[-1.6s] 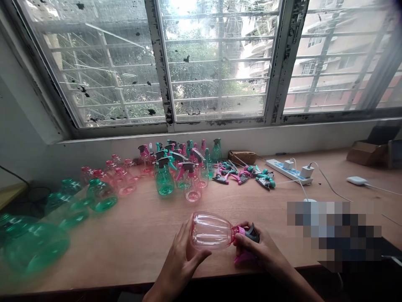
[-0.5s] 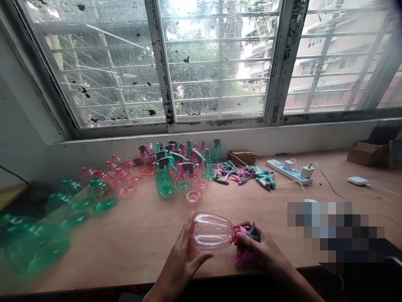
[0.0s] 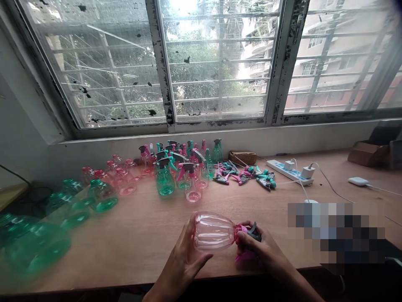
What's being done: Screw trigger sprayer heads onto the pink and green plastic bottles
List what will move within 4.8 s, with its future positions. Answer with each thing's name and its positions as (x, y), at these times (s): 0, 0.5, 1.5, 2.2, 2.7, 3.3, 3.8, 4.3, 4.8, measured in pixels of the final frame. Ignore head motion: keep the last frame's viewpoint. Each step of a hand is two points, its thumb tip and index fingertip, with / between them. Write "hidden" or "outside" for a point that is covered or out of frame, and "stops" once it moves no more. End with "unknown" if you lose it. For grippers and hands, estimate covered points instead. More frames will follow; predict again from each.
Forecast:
right hand: (239, 231)/(238, 232) (238, 233)/(237, 231) (238, 231)/(238, 231) (234, 238)/(235, 235) (236, 236)/(236, 235) (237, 233)/(237, 232) stops

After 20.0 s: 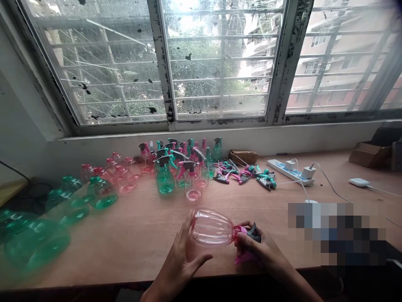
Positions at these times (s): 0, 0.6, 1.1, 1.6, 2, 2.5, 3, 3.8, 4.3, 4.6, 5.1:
left hand: (207, 249)/(194, 212) (209, 251)/(194, 210) (208, 252)/(195, 212) (212, 258)/(193, 209) (209, 257)/(192, 211) (207, 253)/(193, 212) (207, 252)/(193, 212) (207, 251)/(194, 212) (208, 254)/(193, 211) stops

